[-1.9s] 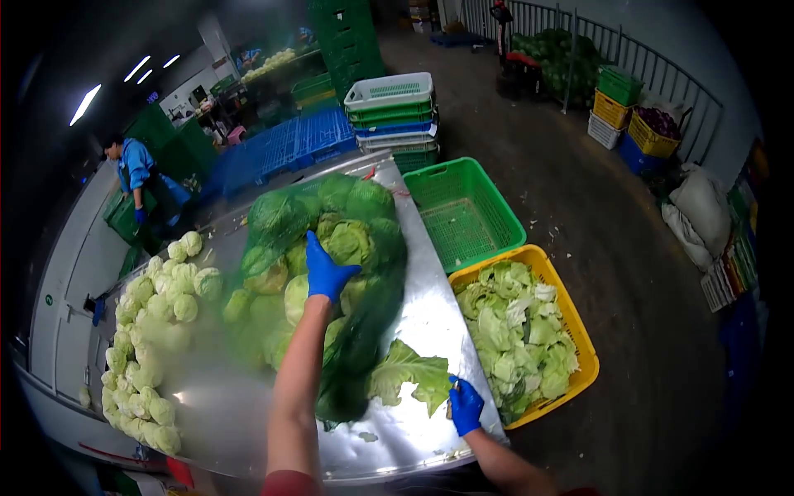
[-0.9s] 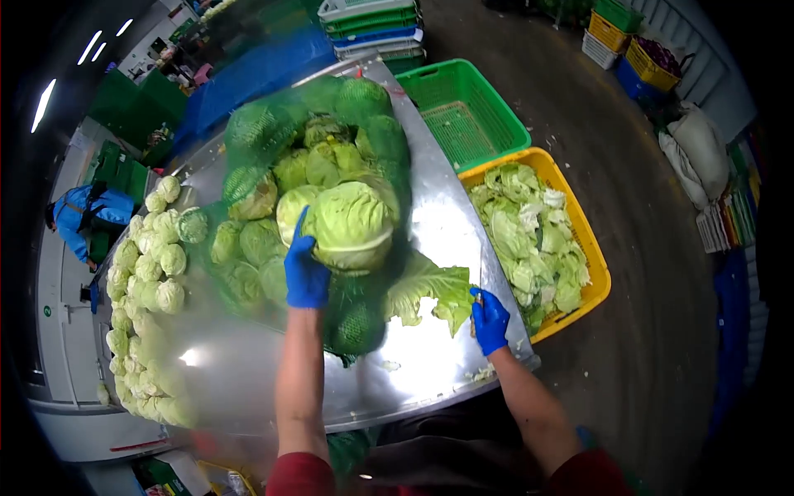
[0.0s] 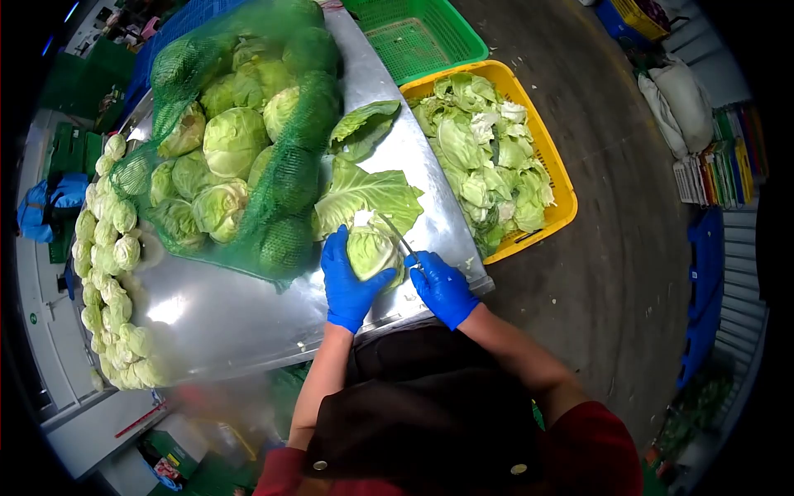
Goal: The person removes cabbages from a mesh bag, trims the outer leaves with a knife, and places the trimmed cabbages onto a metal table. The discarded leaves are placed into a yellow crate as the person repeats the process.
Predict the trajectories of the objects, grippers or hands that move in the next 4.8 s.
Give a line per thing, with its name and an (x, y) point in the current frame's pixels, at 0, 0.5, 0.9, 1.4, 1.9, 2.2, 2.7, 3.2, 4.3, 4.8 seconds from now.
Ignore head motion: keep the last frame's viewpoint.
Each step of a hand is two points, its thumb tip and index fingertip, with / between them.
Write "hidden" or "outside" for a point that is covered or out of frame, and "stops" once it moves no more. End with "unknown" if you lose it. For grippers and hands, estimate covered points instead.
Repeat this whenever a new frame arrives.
curved knife: (402, 242) (402, 253) (392, 249) (438, 213) (367, 187) (406, 223) hidden hidden hidden (402, 219)
green cabbage: (372, 252) (368, 241) (356, 269) (342, 264) (342, 232) (352, 252) (369, 233) (364, 238) (372, 247) (392, 228)
green cabbage leaf: hidden hidden hidden (407, 231) (434, 187) (457, 165) hidden hidden hidden hidden
left hand: (390, 272)/(342, 230) (393, 262)/(344, 225) (374, 293)/(327, 255) (336, 297)/(318, 280) (346, 259)/(317, 234) (384, 270)/(318, 241) (393, 250)/(336, 215) (374, 265)/(322, 216) (378, 280)/(330, 227) (418, 252)/(367, 201)
right hand: (415, 270)/(411, 260) (408, 269)/(409, 264) (404, 275)/(398, 245) (433, 237)/(443, 209) (360, 217)/(366, 187) (397, 251)/(408, 225) (392, 194)/(397, 184) (377, 233)/(383, 203) (374, 238)/(380, 205) (416, 235)/(420, 202)

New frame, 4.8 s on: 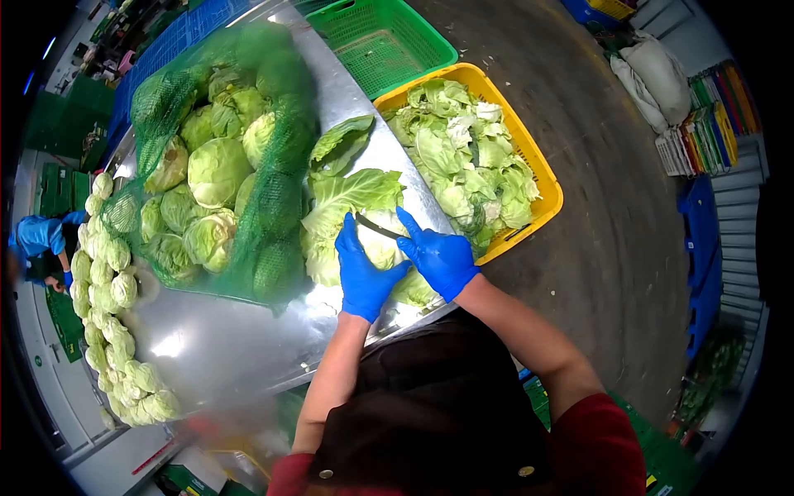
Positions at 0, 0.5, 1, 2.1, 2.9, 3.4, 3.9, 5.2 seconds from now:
curved knife: (387, 232) hidden hidden hidden hidden (362, 235) hidden (352, 248)
green cabbage: (377, 242) (376, 244) (371, 278) (380, 292) (343, 287) (360, 251) (365, 257) (352, 251)
left hand: (406, 262)/(351, 218) (401, 257)/(343, 221) (388, 304)/(337, 262) (403, 314)/(330, 264) (311, 291)/(343, 270) (390, 262)/(325, 230) (392, 273)/(331, 241) (379, 265)/(320, 232)
right hand: (402, 245)/(402, 213) (374, 222)/(392, 221) (418, 224)/(424, 217) (371, 261)/(372, 254) (372, 256)/(370, 216) (372, 253)/(376, 202) (375, 223)/(381, 216) (370, 261)/(365, 228)

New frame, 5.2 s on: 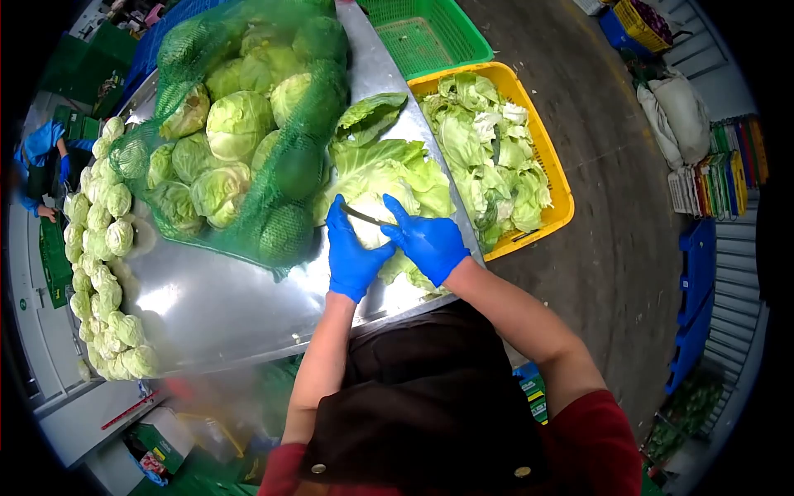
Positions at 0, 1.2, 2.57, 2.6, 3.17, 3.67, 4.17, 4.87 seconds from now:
curved knife: (370, 219) (361, 241) (498, 160) (500, 158) (456, 158) (430, 169) hidden hidden
green cabbage: (368, 223) (372, 254) (335, 255) (334, 254) (288, 298) (161, 317) (127, 329) (127, 329)
large flat cabbage leaf: (376, 160) (376, 160) (376, 160) (376, 160) (397, 158) stops
pale cabbage leaves: (409, 269) (409, 269) (409, 269) (409, 269) (474, 213) hidden hidden hidden
left hand: (394, 241)/(338, 199) (400, 279)/(343, 229) (303, 277)/(308, 240) (297, 275)/(309, 239) (270, 299)/(276, 277) (158, 340)/(160, 316) (241, 232)/(228, 216) (313, 271)/(295, 248)
right hand: (386, 235)/(387, 201) (379, 252)/(373, 220) (448, 186)/(463, 168) (451, 186)/(470, 162) (460, 173)/(455, 180) (417, 199)/(416, 193) (295, 203)/(290, 175) (338, 215)/(331, 213)

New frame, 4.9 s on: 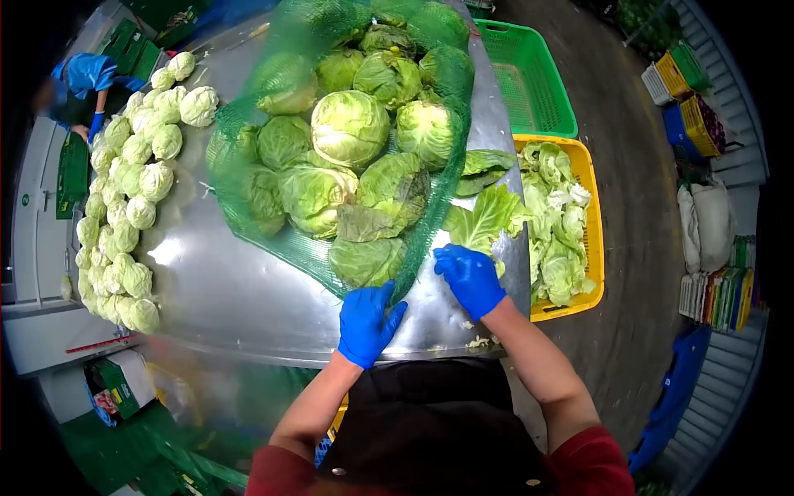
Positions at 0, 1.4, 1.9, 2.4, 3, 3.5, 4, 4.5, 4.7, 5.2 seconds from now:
curved knife: hidden (439, 295) (495, 301) (483, 291) (504, 306) (496, 297) (494, 287) (492, 278) (488, 282) hidden
green cabbage: (367, 260) (396, 319) (456, 288) (452, 279) (472, 297) (455, 291) (463, 299) (475, 278) stops
green mesh bag: (347, 143) (371, 145) stops
left hand: (401, 307)/(392, 282) (408, 335)/(370, 293) (468, 318)/(437, 264) (463, 298)/(438, 244) (483, 324)/(452, 268) (470, 310)/(443, 261) (458, 309)/(445, 258) (498, 308)/(468, 251) (495, 307)/(468, 251) (482, 311)/(462, 252)
right hand: (442, 263)/(434, 258) (443, 310)/(443, 291) (492, 312)/(500, 300) (483, 297)/(487, 293) (500, 317)/(502, 296) (491, 306)/(514, 267) (487, 296)/(489, 264) (498, 297)/(510, 264) (497, 300)/(505, 269) (500, 267)/(492, 256)

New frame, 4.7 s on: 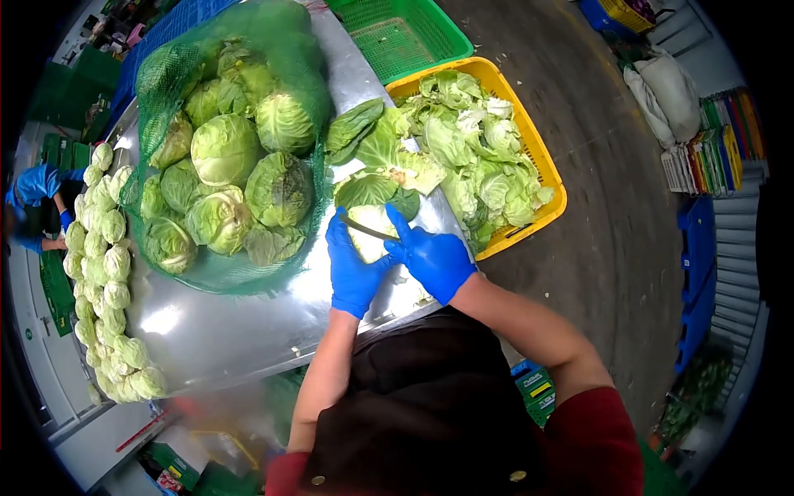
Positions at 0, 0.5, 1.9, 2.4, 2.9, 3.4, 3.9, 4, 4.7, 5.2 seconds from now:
curved knife: (375, 232) hidden hidden hidden (410, 229) (368, 220) (430, 165) (432, 169) (442, 196) (399, 248)
green cabbage: (370, 233) (377, 238) (378, 256) (373, 257) (373, 244) (372, 227) (375, 257) (387, 256) (381, 254) (367, 285)
left hand: (402, 255)/(345, 210) (391, 264)/(340, 214) (388, 285)/(335, 231) (388, 279)/(341, 222) (402, 264)/(330, 221) (403, 248)/(339, 207) (392, 290)/(342, 233) (394, 288)/(351, 229) (402, 265)/(342, 228) (379, 309)/(336, 264)
right hand: (394, 247)/(390, 212) (388, 212)/(380, 204) (379, 248)/(380, 213) (377, 239)/(373, 200) (394, 242)/(407, 225) (390, 225)/(393, 201) (423, 195)/(435, 164) (393, 234)/(393, 185) (427, 201)/(433, 191) (392, 248)/(396, 234)

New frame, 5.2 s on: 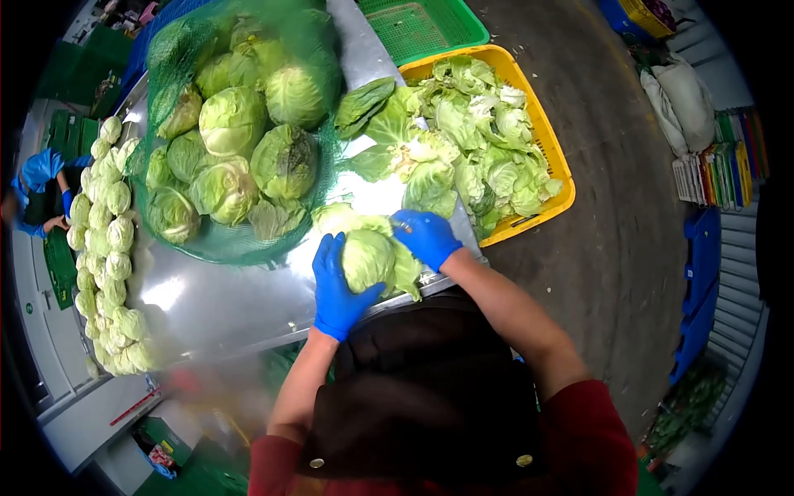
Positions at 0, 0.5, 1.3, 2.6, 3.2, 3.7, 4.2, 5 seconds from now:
curved knife: (402, 226) (399, 221) (394, 213) (368, 228) (394, 215) (344, 240) (403, 187) (387, 214)
green cabbage: (367, 260) (360, 254) (386, 219) (389, 262) (374, 264) (380, 262) (356, 264) (315, 269)
left hand: (377, 286)/(337, 237) (325, 250)/(356, 236) (410, 241)/(358, 185) (405, 285)/(359, 230) (399, 280)/(333, 229) (406, 267)/(349, 215) (348, 268)/(329, 232) (302, 257)/(321, 227)
right hand: (396, 226)/(400, 212) (414, 210)/(419, 160) (414, 229)/(420, 195) (386, 244)/(387, 225) (386, 240)/(387, 230) (370, 242)/(375, 232) (399, 209)/(404, 217) (402, 233)/(397, 231)

